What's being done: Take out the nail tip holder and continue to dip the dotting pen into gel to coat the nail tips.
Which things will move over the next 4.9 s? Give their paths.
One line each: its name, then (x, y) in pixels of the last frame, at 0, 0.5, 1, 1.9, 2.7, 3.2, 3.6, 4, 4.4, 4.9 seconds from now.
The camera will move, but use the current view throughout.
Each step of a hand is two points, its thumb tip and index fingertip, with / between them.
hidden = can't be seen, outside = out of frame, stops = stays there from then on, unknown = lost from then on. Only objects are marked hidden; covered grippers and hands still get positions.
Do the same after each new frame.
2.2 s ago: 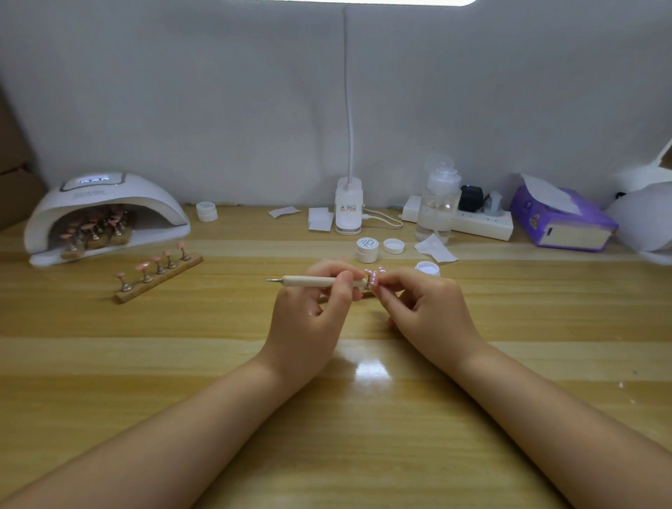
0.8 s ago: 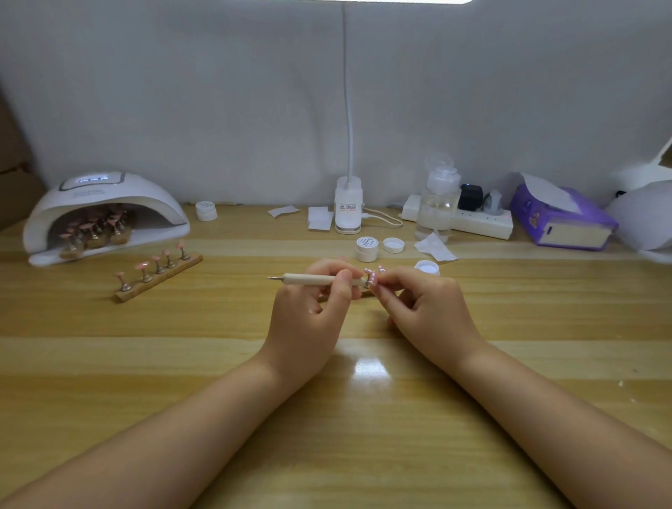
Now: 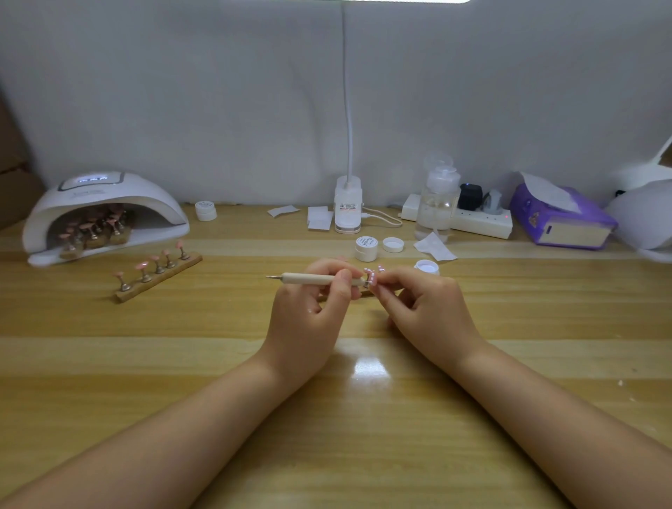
white dotting pen: (316, 279) (309, 276) (311, 279) (320, 284) (321, 285) (306, 275) (286, 264) (278, 260) (282, 260) (285, 260)
pink nail tip on metal stand: (374, 279) (377, 277) (383, 271) (378, 273) (378, 274) (379, 274) (376, 259) (335, 279) stops
left hand: (345, 268)/(364, 275) (340, 261)/(356, 267) (342, 263)/(360, 265) (354, 269)/(371, 270) (354, 269)/(371, 269) (339, 258)/(352, 257) (309, 244)/(326, 244) (299, 242)/(315, 241) (301, 244)/(317, 243) (305, 244)/(321, 246)
right hand: (374, 285)/(370, 283) (377, 281)/(374, 279) (381, 275)/(377, 269) (380, 278)/(373, 271) (380, 279)/(373, 272) (380, 279)/(373, 272) (374, 264)/(370, 262) (338, 277)/(335, 280) (337, 276)/(331, 278) (337, 281)/(346, 291)

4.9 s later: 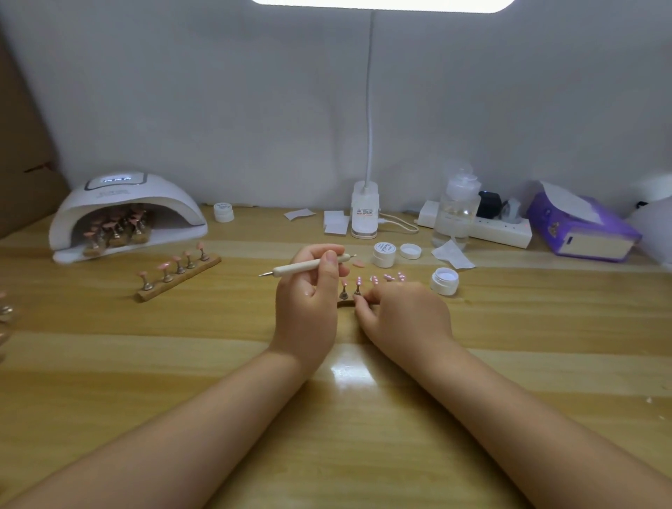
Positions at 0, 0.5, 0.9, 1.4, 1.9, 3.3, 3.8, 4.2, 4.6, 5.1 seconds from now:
white dotting pen: (309, 265) (310, 266) (311, 267) (319, 270) (333, 272) (336, 274) (316, 264) (318, 272) (318, 277) (311, 273)
small open white gel jar: (445, 281) (445, 281) (443, 281) (397, 297) (384, 305) (383, 305) (384, 303) (383, 305) (385, 304) (413, 268)
left hand: (329, 250)/(345, 252) (330, 250)/(347, 252) (334, 253)/(349, 255) (345, 258)/(357, 272) (361, 271)/(365, 287) (362, 271)/(369, 290) (340, 254)/(351, 269) (347, 268)/(357, 271) (345, 275)/(359, 272) (342, 263)/(351, 260)
right hand: (357, 287)/(364, 297) (460, 267)/(468, 262) (430, 288)/(446, 278) (390, 312)/(411, 293) (379, 321)/(397, 298) (378, 321)/(398, 300) (377, 319)/(400, 300) (374, 320)/(399, 302) (373, 320)/(403, 303) (395, 277)/(424, 275)

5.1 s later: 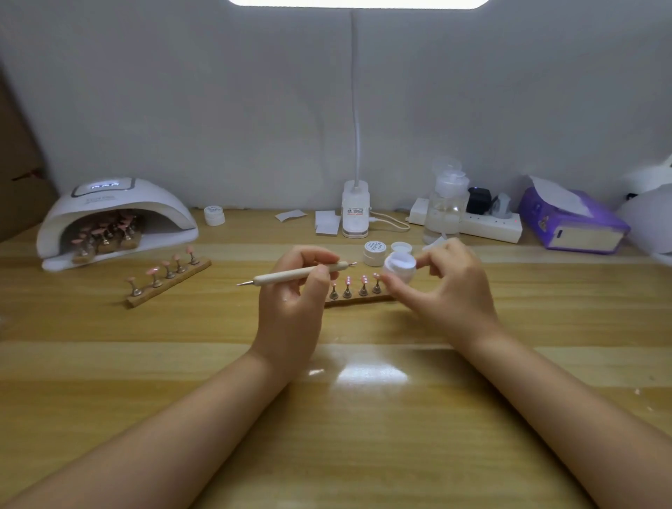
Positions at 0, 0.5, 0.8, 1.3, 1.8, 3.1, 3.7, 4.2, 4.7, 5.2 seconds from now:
white dotting pen: (297, 274) (295, 274) (282, 271) (273, 268) (274, 267) (292, 271) (305, 274) (309, 277) stops
pink nail tip on metal stand: (334, 291) (334, 291) (334, 291) (333, 290) (333, 285) (373, 275) (367, 287) stops
small open white gel jar: (400, 267) (434, 277) stops
left hand: (328, 263)/(337, 260) (320, 268)/(332, 261) (306, 262)/(316, 257) (292, 258)/(305, 256) (294, 258)/(306, 256) (315, 261)/(330, 253) (327, 262)/(349, 264) (332, 264)/(352, 272) stops
right hand: (384, 276)/(413, 273) (427, 278)/(441, 281) (417, 262)/(427, 265) (338, 296)/(338, 299) (332, 282)/(336, 293) (370, 277)/(374, 281) (366, 293)/(364, 297) stops

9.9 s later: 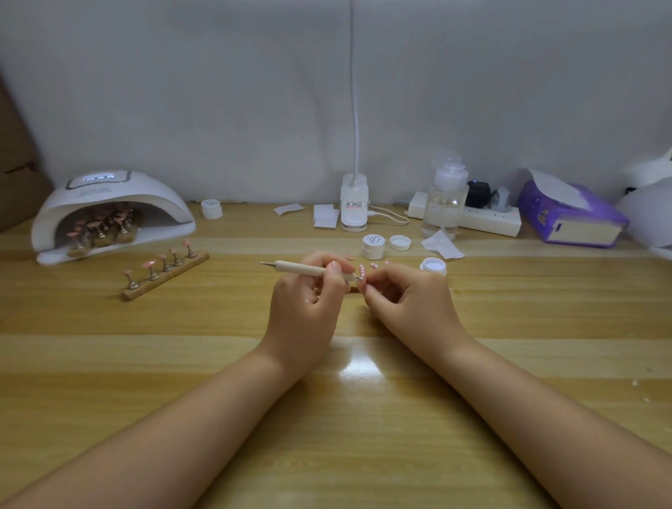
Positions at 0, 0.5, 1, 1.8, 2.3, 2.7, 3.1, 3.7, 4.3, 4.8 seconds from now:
white dotting pen: (311, 271) (303, 270) (307, 272) (314, 272) (314, 271) (313, 272) (313, 271) (312, 271) (285, 257) (280, 254)
pink nail tip on metal stand: (362, 279) (364, 278) (364, 276) (365, 277) (365, 277) (364, 276) (366, 276) (365, 276) (370, 272) (365, 245)
left hand: (335, 259)/(352, 268) (331, 254)/(352, 263) (333, 259)/(353, 267) (336, 260)/(356, 270) (336, 260)/(354, 270) (335, 258)/(355, 269) (336, 260)/(355, 269) (337, 259)/(355, 270) (310, 238)/(328, 236) (297, 235)/(308, 230)
right hand: (364, 284)/(361, 287) (365, 284)/(360, 285) (365, 281)/(361, 282) (365, 281)/(361, 282) (367, 281)/(363, 280) (366, 282)/(362, 281) (365, 282)/(361, 281) (366, 282)/(362, 281) (367, 276)/(363, 276) (363, 259)/(359, 259)

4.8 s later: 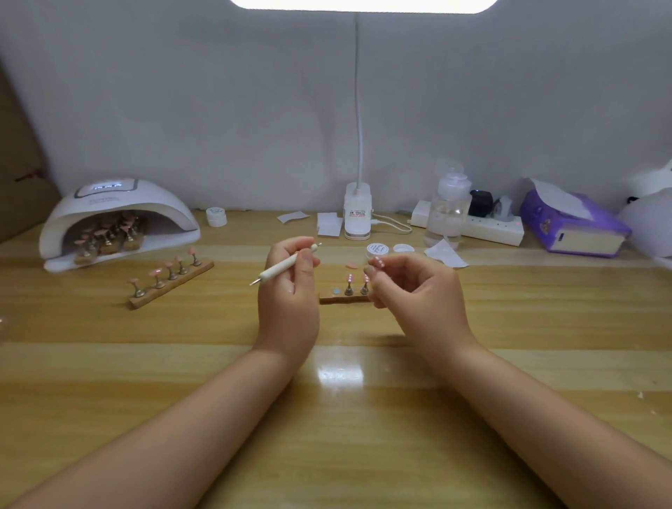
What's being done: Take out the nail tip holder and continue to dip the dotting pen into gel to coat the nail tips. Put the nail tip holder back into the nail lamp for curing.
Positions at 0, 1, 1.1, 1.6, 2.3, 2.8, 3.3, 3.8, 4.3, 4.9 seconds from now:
white dotting pen: (286, 264) (279, 265) (280, 264) (282, 264) (282, 266) (280, 263) (416, 253) (534, 265) (529, 262) (511, 258)
wooden nail tip holder: (363, 299) (363, 299) (363, 299) (363, 299) (365, 298) (374, 286) (655, 270) outside outside outside
pink nail tip on metal stand: (377, 263) (312, 279) (313, 282) (328, 274) (328, 274) (328, 274) hidden hidden hidden hidden
left hand: (303, 246)/(314, 241) (293, 247)/(308, 244) (294, 247)/(309, 245) (299, 245)/(313, 245) (297, 248)/(313, 247) (298, 246)/(312, 243) (444, 243)/(462, 250) (557, 257)/(578, 268) (554, 249)/(568, 261) (534, 241)/(545, 252)
right hand: (368, 269)/(364, 270) (334, 275)/(328, 282) (333, 276)/(331, 287) (339, 280)/(356, 305) (388, 296)/(393, 274) (403, 298)/(423, 291) (671, 291)/outside outside outside outside

